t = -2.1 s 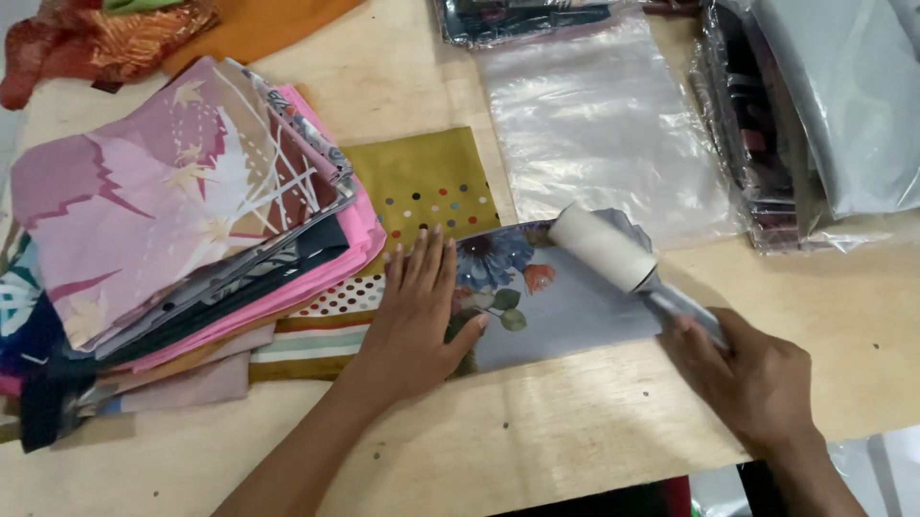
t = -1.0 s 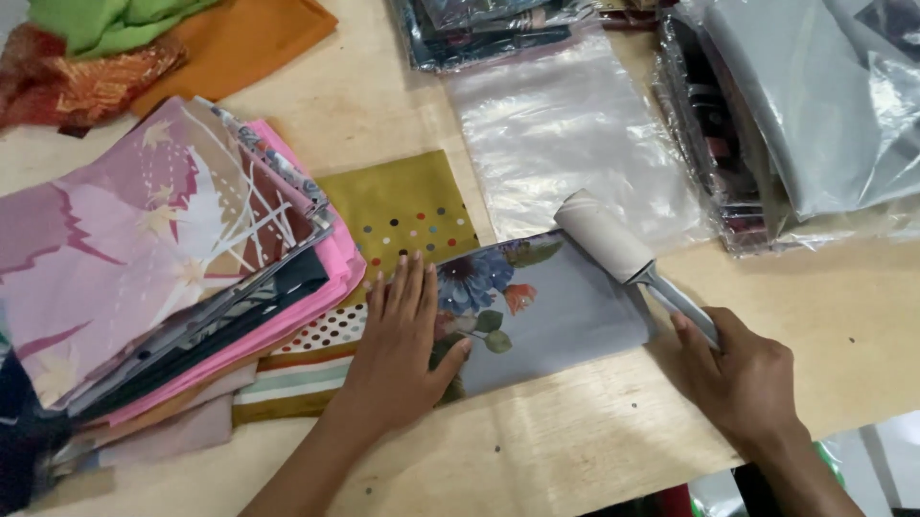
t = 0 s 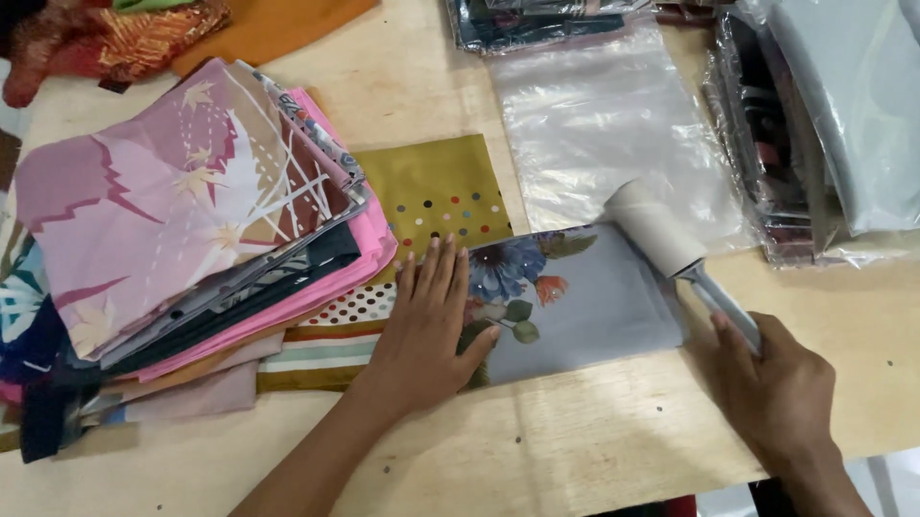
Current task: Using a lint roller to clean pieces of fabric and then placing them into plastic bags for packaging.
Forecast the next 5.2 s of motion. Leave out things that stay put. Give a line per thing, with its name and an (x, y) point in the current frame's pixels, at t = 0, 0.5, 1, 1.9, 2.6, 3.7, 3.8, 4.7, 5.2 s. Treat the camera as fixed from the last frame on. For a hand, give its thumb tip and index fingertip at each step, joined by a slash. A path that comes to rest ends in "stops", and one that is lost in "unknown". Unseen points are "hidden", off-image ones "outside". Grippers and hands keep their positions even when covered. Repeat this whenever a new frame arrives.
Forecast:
white lint roller: (678, 257) (660, 265) (651, 268) (422, 183) (434, 179) stops
grey floral fabric: (558, 304) (555, 309) (552, 308) (529, 317) (549, 303) (547, 306) (548, 305) (546, 307) (556, 317)
left hand: (502, 327)/(467, 248) (499, 326)/(464, 246) (496, 328)/(461, 248) (497, 326)/(468, 243) (458, 286)/(452, 248) (449, 282)/(441, 250) (447, 282)/(443, 252) (449, 284)/(443, 269) (506, 351)/(508, 348)
right hand: (720, 327)/(734, 344) (705, 328)/(725, 351) (702, 330)/(730, 333) (494, 220)/(496, 178) (594, 260)/(582, 223) (617, 245)/(621, 232) (614, 243)/(610, 228) (588, 261)/(584, 211) (542, 334)/(523, 251)

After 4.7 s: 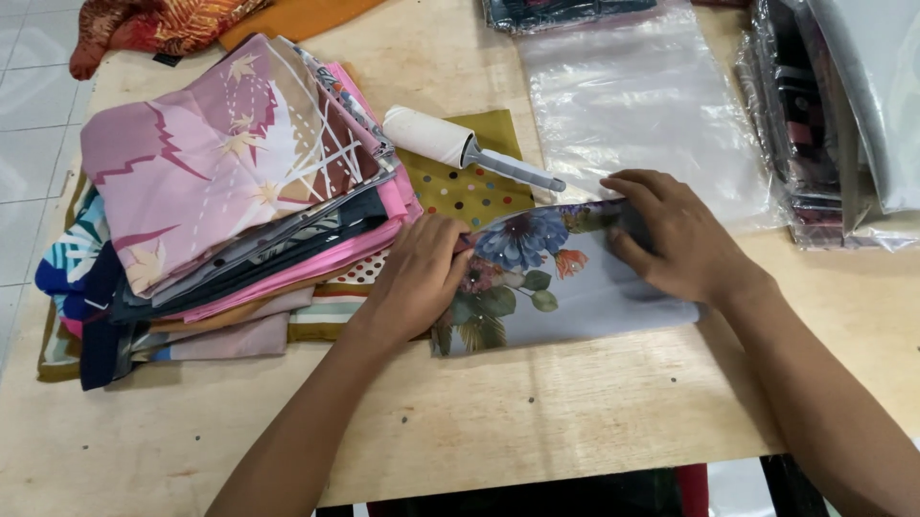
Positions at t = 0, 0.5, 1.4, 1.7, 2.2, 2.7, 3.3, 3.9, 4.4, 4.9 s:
white lint roller: (460, 148) (460, 148) (460, 148) (460, 148) (460, 148) (454, 153) (440, 167) stops
grey floral fabric: (563, 277) (573, 279) (574, 286) (586, 295) (663, 314) (899, 263) (836, 236) (828, 244) (842, 245) (881, 255)
clear plastic zip bag: (643, 122) (643, 122) (643, 122) (643, 122) (643, 122) (643, 122) (643, 122) (643, 134) (665, 138) (525, 233)
left hand: (470, 252)/(465, 237) (523, 306)/(525, 304) (531, 340)/(523, 290) (533, 359)/(542, 296) (491, 245)/(507, 222) (513, 221)/(540, 223) (560, 254)/(577, 242) (575, 218)/(620, 202) (633, 89)/(663, 93) (414, 166)/(432, 141)
right hand: (607, 232)/(606, 184) (558, 298)/(544, 216) (551, 297)/(537, 264) (547, 298)/(522, 276) (689, 306)/(650, 268) outside (910, 229)/(863, 212) (893, 242)/(869, 207) (908, 242)/(880, 242) outside

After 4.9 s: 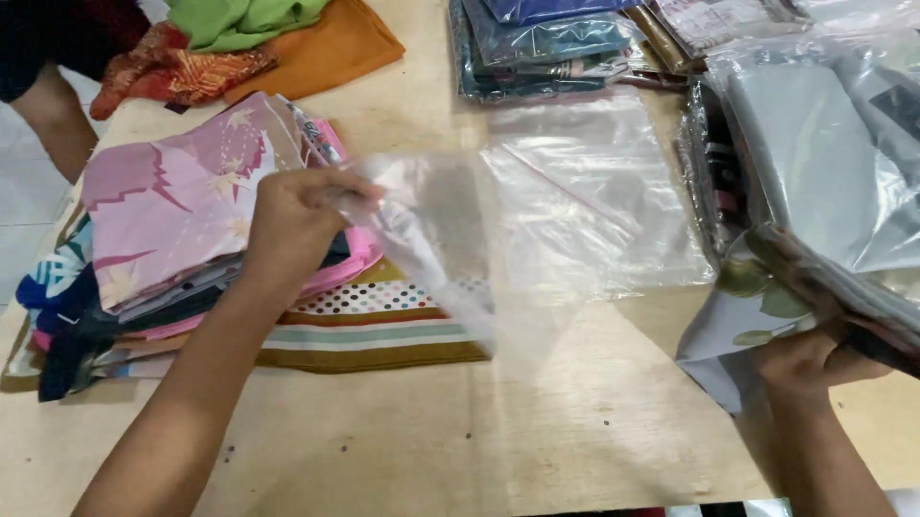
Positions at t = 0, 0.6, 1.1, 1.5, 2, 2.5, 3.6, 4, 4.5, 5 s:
grey floral fabric: (776, 309) (793, 281) (763, 291) (750, 282) (747, 287) (740, 287) (785, 300) (583, 431) (598, 421) (577, 427)
clear plastic zip bag: (460, 273) (452, 321) (476, 324) (521, 283) (505, 249) (505, 230) (500, 228) (495, 238) (489, 231) (511, 236)
left hand: (362, 210)/(375, 189) (447, 197)/(468, 194) (416, 197)/(445, 137) (529, 187)/(576, 94) (521, 398)/(547, 360) (494, 330)/(519, 321) (478, 336)/(497, 308) (509, 347)/(512, 288) (473, 330)/(513, 282) (486, 340)/(531, 299)
right hand: (844, 316)/(880, 304) (850, 263)/(873, 269) (818, 271)/(832, 294) (811, 281)/(783, 272) (817, 287)/(824, 296) (804, 272)/(769, 272) (821, 316)/(825, 253) (572, 364)/(545, 380) (596, 347)/(600, 380) (569, 367)/(560, 341)

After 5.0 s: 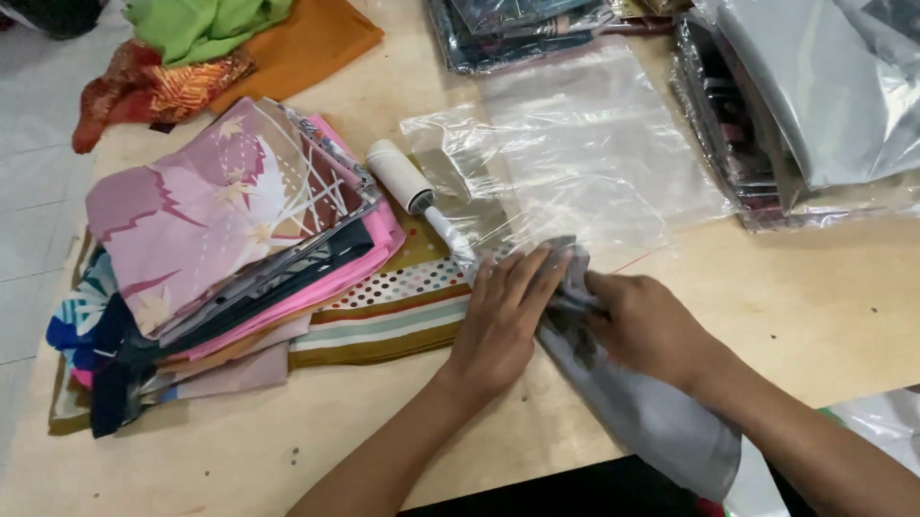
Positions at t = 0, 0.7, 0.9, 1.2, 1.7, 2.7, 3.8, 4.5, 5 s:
grey floral fabric: (625, 373) (585, 309) (562, 282) (563, 277) (591, 231) (540, 221) (567, 200) (548, 208) (548, 214)
clear plastic zip bag: (532, 198) (525, 202) (539, 209) (526, 199) (583, 206) (558, 211) (590, 204) stops
left hand: (526, 303)/(566, 255) (561, 303)/(595, 283) (568, 315)/(611, 298) (536, 295)/(559, 254) (582, 331)/(606, 289) (591, 356)/(606, 280) (593, 346)/(611, 287) (600, 349)/(621, 278) (605, 351)/(630, 282)
right hand: (607, 318)/(593, 294) (551, 244)/(562, 237) (538, 209)/(550, 204) (532, 193)/(548, 192) (575, 202)/(589, 186) (528, 173)/(536, 193) (562, 146)/(563, 135) (568, 182)/(571, 156) (549, 200)/(566, 179)

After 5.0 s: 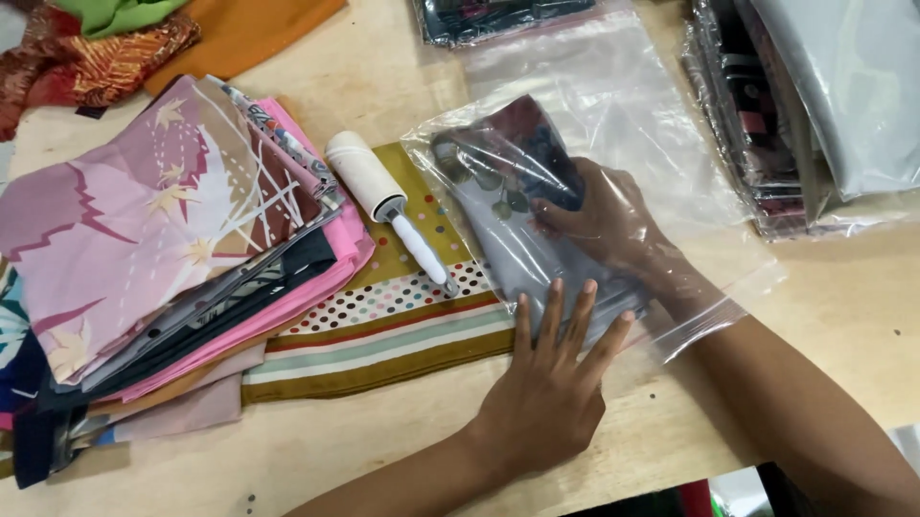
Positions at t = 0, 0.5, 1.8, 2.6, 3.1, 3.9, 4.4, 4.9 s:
grey floral fabric: (535, 218) (557, 204) (566, 190) (592, 183) (595, 180) (593, 194) (586, 183) (580, 193)
left hand: (593, 391)/(626, 316) (592, 384)/(621, 314) (597, 348)/(573, 272) (561, 308)/(521, 240) (604, 403)/(616, 359) (640, 395)/(640, 357) (624, 297)/(601, 226) (636, 250)/(619, 247)
right hand: (536, 204)/(556, 177) (499, 230)/(515, 189) (559, 200)/(512, 169) (604, 252)/(582, 208) (644, 289)/(625, 230) (598, 285)/(571, 281) (729, 215)/(656, 234) (674, 136)/(635, 141)

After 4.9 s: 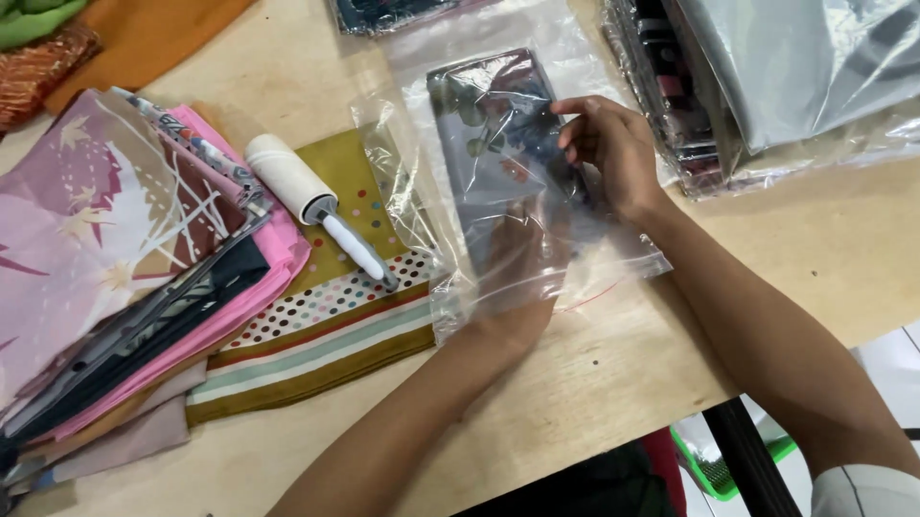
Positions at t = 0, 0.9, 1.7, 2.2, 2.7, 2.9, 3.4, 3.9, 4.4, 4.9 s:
grey floral fabric: (506, 169) (505, 163) (485, 198) (484, 207) (448, 212) (442, 214) (451, 233) (446, 228) (493, 224) (519, 224)
clear plastic zip bag: (506, 187) (504, 200) (453, 222) (441, 234) (418, 231) (415, 233) (426, 240) (422, 240) (473, 231) (504, 226)
left hand: (563, 220)/(549, 219) (540, 211)/(540, 208) (458, 264)/(482, 247) (441, 232)/(441, 223) (367, 228)/(341, 200) (380, 220)/(357, 193) (348, 223)/(301, 192) (344, 240)/(310, 203) (418, 312)/(411, 313) (514, 383)/(474, 358)
right hand: (588, 104)/(554, 112) (643, 84)/(584, 89) (591, 104)/(544, 115) (552, 135)/(524, 109) (552, 160)/(544, 134) (543, 165)/(531, 162) (563, 158)/(563, 157) (531, 164)/(528, 136) (486, 362)/(492, 288) (603, 331)/(602, 314)

